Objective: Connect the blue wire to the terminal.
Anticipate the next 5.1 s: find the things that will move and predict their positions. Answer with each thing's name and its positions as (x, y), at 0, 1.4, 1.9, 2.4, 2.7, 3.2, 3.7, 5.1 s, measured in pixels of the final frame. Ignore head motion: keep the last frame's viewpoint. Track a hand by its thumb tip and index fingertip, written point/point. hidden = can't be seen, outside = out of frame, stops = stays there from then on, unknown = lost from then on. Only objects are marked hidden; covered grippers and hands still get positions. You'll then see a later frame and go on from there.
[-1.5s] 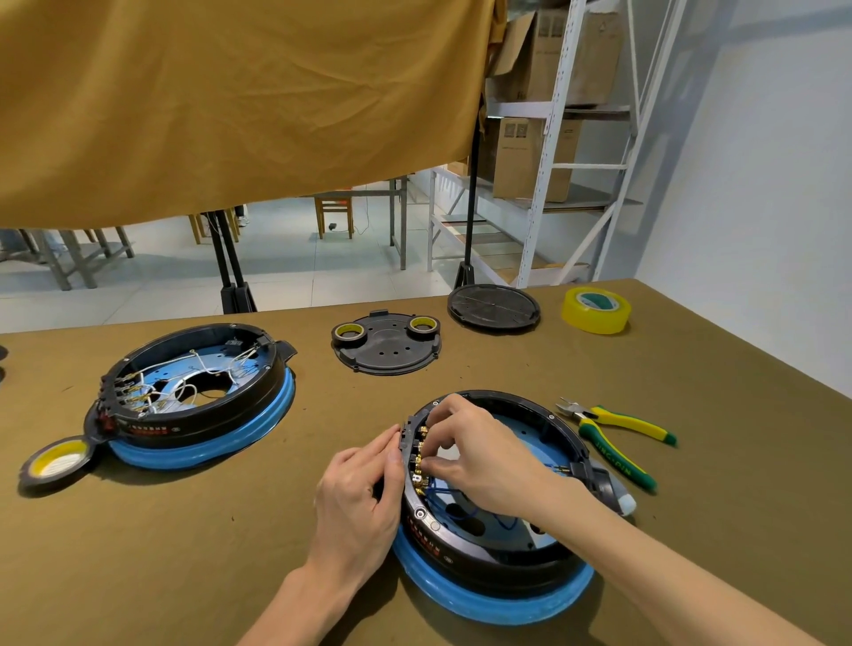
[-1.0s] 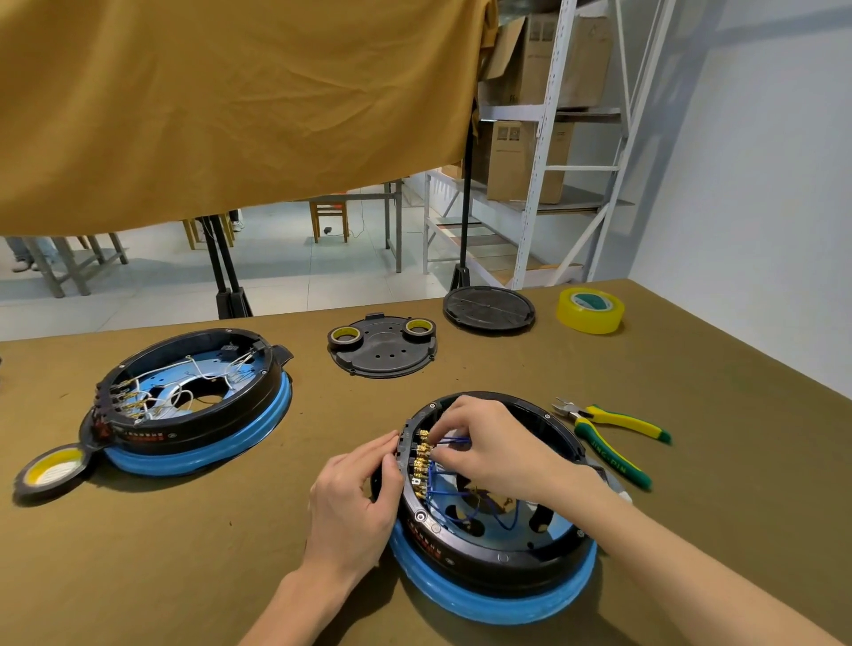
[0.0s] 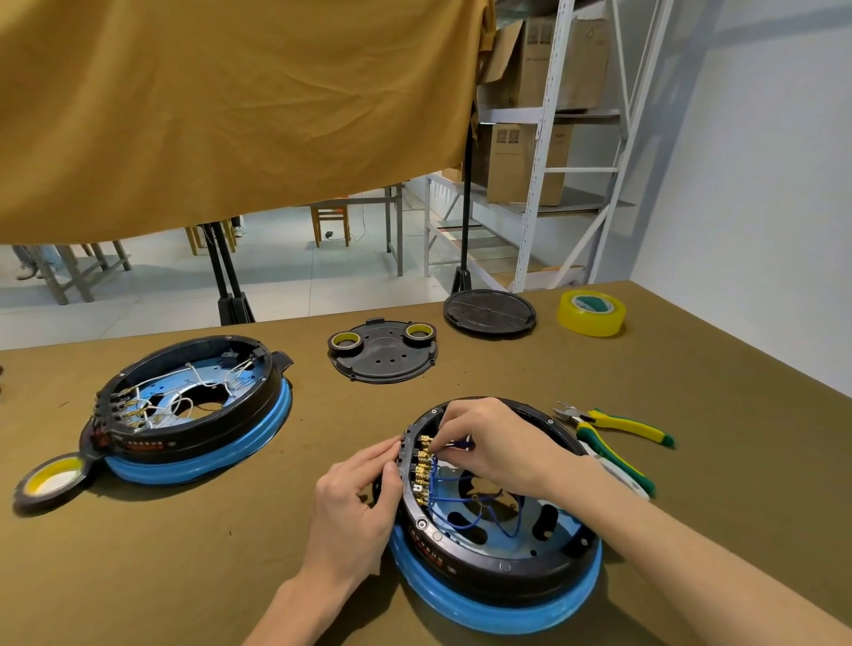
right hand: (436, 449)/(423, 445) (445, 448)/(434, 443) (441, 470)/(439, 466) (433, 466)/(429, 461) (418, 493)/(418, 482) (429, 490)/(427, 490) (432, 487)/(428, 489) (424, 482)/(423, 483)

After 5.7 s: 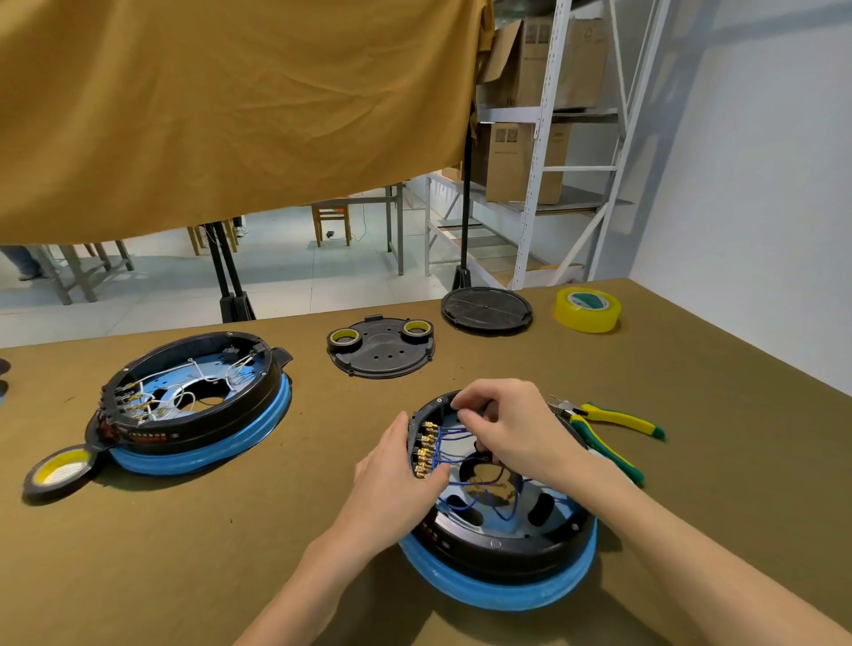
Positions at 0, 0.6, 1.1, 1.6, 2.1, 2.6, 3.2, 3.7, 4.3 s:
round black and blue housing with blue wires: (498, 498) (485, 507) stops
left hand: (448, 454)/(403, 397) (433, 441)/(403, 387) (434, 431)/(411, 387) (438, 423)/(423, 379) (459, 422)/(459, 423) (456, 422)/(456, 424) (453, 426)/(456, 421) (400, 413)/(410, 395) (400, 414)/(413, 400)
right hand: (462, 408)/(448, 405) (464, 398)/(455, 391) (466, 387)/(455, 387) (474, 387)/(463, 389) (485, 451)/(481, 432) (473, 454)/(480, 455) (473, 447)/(476, 444) (434, 417)/(438, 422) (452, 425)/(437, 427)

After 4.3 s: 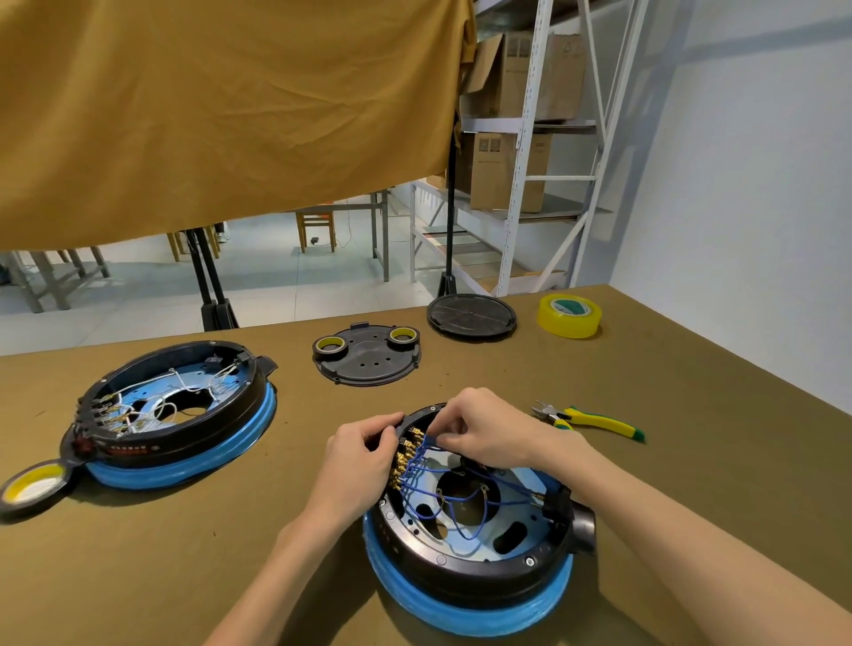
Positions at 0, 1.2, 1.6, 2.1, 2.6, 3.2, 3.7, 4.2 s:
round black and blue housing with blue wires: (470, 517) (470, 517) (459, 501) (443, 502) (440, 483) (422, 471) stops
left hand: (387, 422)/(400, 407) (406, 435)/(401, 404) (385, 461)/(378, 420) (372, 499)/(362, 462) (416, 535)/(428, 490) (418, 499)/(395, 488) stops
right hand: (438, 432)/(423, 434) (480, 433)/(482, 415) (482, 427)/(472, 412) (473, 481)/(509, 415) (485, 506)/(482, 421) (443, 503)/(466, 473) (430, 512)/(470, 480) (438, 499)/(471, 476)

